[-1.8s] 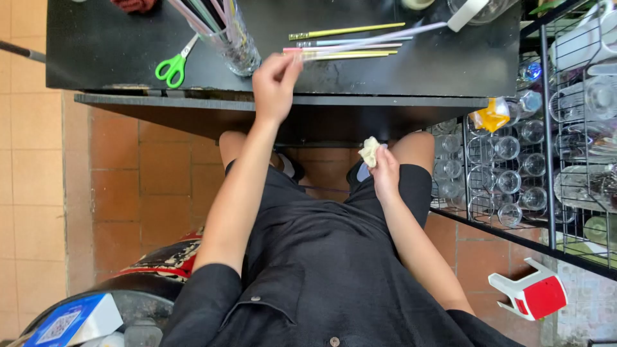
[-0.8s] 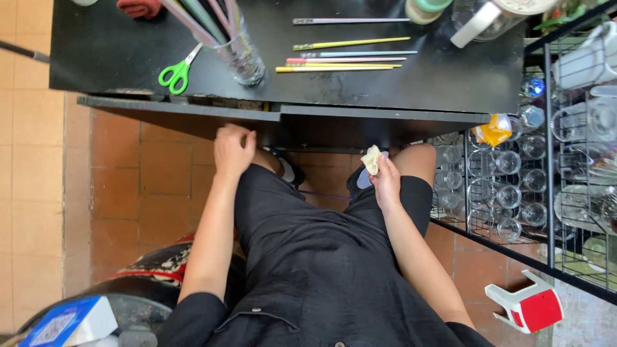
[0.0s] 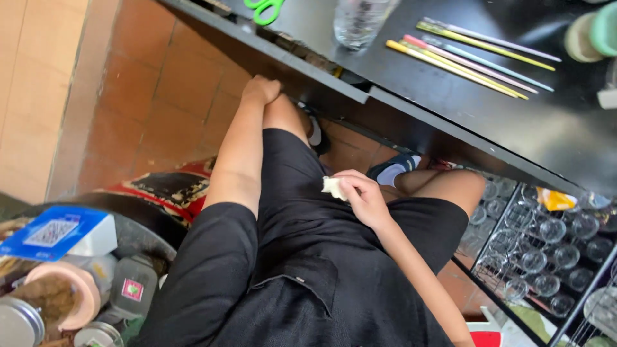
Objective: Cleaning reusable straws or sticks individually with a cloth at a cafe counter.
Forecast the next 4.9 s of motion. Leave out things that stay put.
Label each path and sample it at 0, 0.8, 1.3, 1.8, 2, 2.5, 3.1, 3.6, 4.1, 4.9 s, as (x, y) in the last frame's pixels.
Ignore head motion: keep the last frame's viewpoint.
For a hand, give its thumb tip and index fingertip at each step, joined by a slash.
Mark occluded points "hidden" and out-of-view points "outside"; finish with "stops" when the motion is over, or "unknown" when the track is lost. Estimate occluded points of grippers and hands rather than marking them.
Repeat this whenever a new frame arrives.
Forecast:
yellow chopstick: hidden hidden outside (247, 30) (215, 75) (367, 169) (360, 155) (368, 153) (364, 158) (357, 148)
crumpled pale yellow cloth: (334, 187) (377, 172) (375, 170) (383, 171) (386, 169) (375, 186) (373, 181) (387, 174) (379, 175) (384, 161)
left hand: (277, 83)/(263, 81) (276, 88)/(277, 88) outside outside (163, 65)/(182, 48) (356, 142)/(359, 145) (361, 150)/(360, 147) (373, 158)/(372, 157) (379, 175)/(382, 166) (373, 158)/(365, 155)
right hand: (341, 183)/(334, 182) (389, 169)/(379, 168) (388, 166)/(377, 163) (397, 166)/(386, 164) (401, 166)/(389, 161) (378, 179)/(365, 176) (373, 179)/(369, 173) (391, 169)/(384, 164) (385, 172)/(382, 167) (397, 170)/(392, 168)

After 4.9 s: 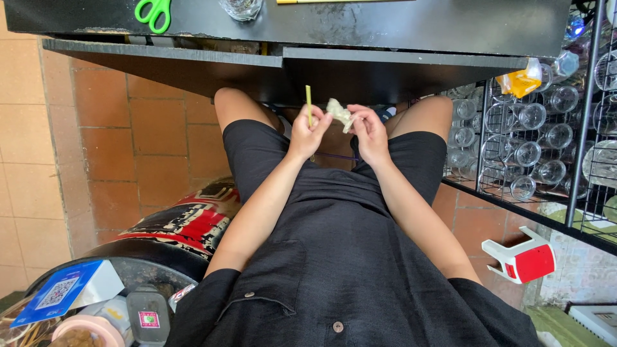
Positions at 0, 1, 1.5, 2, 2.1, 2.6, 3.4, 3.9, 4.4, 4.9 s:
yellow chopstick: (309, 110) (311, 116) (324, 118) (308, 111) (316, 117) (293, 104) (370, 102) (378, 122) (382, 110) (375, 110)
crumpled pale yellow cloth: (339, 114) (324, 134) (332, 147) (332, 147) (329, 146) (333, 142) (343, 121) (420, 105) (406, 91) (379, 94)
left hand: (326, 114)/(320, 115) (311, 108)/(333, 106) (322, 113)/(328, 115) (299, 104)/(302, 104) (310, 108)/(311, 110) (282, 97)/(286, 91) (336, 138)/(343, 137) (337, 138)/(337, 131) (334, 128)/(335, 122) (321, 112)/(327, 123)
right hand: (355, 117)/(350, 117) (327, 138)/(326, 138) (338, 135)/(335, 137) (337, 135)/(334, 138) (335, 135)/(332, 137) (338, 133)/(335, 134) (348, 126)/(346, 112) (423, 109)/(421, 101) (409, 101)/(403, 98) (381, 109)/(377, 106)

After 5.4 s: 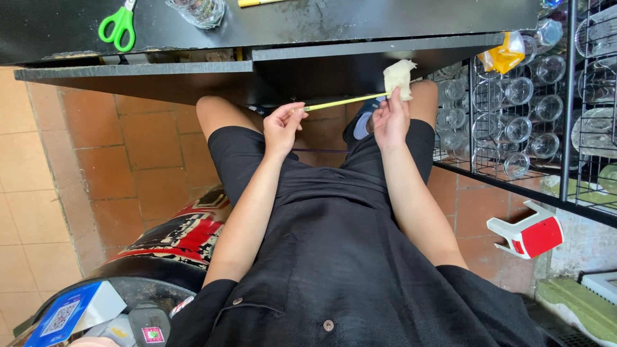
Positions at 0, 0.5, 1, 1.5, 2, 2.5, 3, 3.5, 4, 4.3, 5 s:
yellow chopstick: (351, 100) (360, 99) (360, 99) (360, 103) (359, 101) (353, 101) (369, 109) (351, 99) (346, 102) (344, 102) (368, 97)
crumpled pale yellow cloth: (398, 78) (367, 83) (362, 87) (401, 82) (389, 80) (390, 81) (335, 107) (396, 79) (401, 80) (399, 80) (339, 101)
left hand: (302, 111)/(303, 103) (311, 117)/(314, 114) (314, 120)/(315, 114) (310, 119)/(311, 113) (311, 121)/(313, 114) (303, 111)/(309, 121) (317, 125)/(316, 119) (301, 110)/(305, 107) (293, 106)/(300, 121) (291, 105)/(297, 121) (319, 126)/(317, 125)
right hand: (400, 89)/(395, 84) (366, 93)/(361, 93) (361, 96)/(357, 98) (402, 87)/(391, 86) (390, 86)/(382, 86) (389, 87)/(382, 88) (333, 121)/(331, 118) (394, 86)/(387, 87) (403, 85)/(393, 86) (399, 86)/(391, 86) (341, 112)/(337, 116)

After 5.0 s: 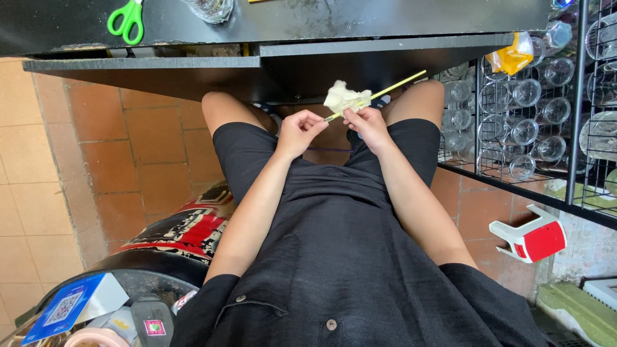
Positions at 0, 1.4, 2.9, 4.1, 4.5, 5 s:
yellow chopstick: (375, 95) (362, 101) (357, 98) (369, 98) (358, 99) (354, 99)
crumpled pale yellow cloth: (345, 98) (422, 79) (414, 79) (359, 92) (402, 80) (412, 80)
left hand: (325, 123)/(323, 122) (311, 111)/(315, 113) (310, 111)/(310, 108) (316, 114)/(318, 120) (304, 105)/(310, 118) (301, 104)/(307, 117)
right hand: (347, 109)/(343, 114) (423, 85)/(413, 87) (413, 82)/(402, 89) (356, 103)/(353, 109) (400, 85)/(391, 93) (410, 84)/(400, 90)

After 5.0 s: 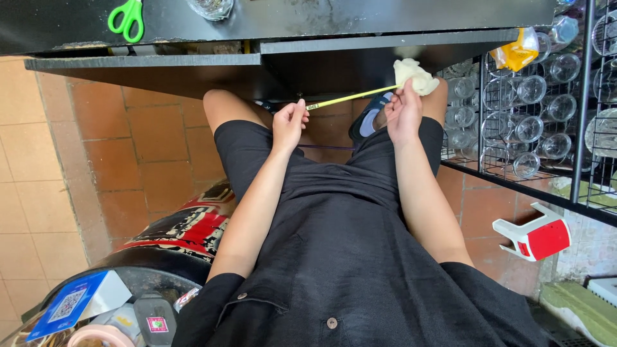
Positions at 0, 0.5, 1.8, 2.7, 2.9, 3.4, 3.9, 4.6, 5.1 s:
yellow chopstick: (356, 95) (359, 94) (357, 96) (354, 94) (355, 94) (365, 95) (373, 97) (365, 101) (370, 96)
crumpled pale yellow cloth: (415, 76) (392, 75) (384, 79) (414, 80) (414, 78) (364, 93) (398, 76) (419, 77) (374, 82)
left hand: (302, 101)/(308, 114) (310, 107)/(312, 109) (303, 101)/(307, 122) (300, 101)/(306, 110) (303, 102)/(307, 110) (308, 104)/(312, 112) (321, 116)/(323, 120) stops
right hand: (413, 80)/(403, 86) (390, 82)/(385, 89) (382, 85)/(379, 95) (410, 81)/(400, 90) (411, 79)/(397, 78) (358, 100)/(354, 105) (396, 83)/(392, 92) (421, 82)/(410, 87) (375, 89)/(371, 101)

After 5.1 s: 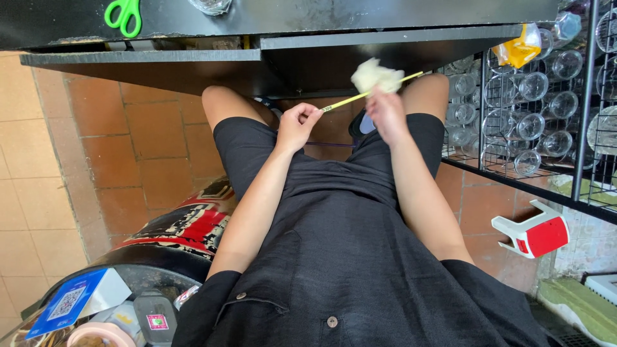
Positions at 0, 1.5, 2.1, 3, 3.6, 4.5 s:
yellow chopstick: (371, 93) (355, 93) (381, 92) (364, 92) (374, 92) (380, 97)
crumpled pale yellow cloth: (376, 78) (412, 76) (348, 93) (392, 76) (372, 85) (352, 96)
left hand: (320, 112)/(320, 114) (304, 98)/(305, 103) (327, 116)/(325, 114) (310, 102)/(315, 111) (321, 112)/(321, 109) (326, 117)/(325, 117)
right hand: (377, 86)/(373, 98) (412, 80)/(399, 90) (343, 108)/(340, 113) (387, 83)/(382, 89) (364, 94)/(359, 99) (346, 111)/(344, 106)

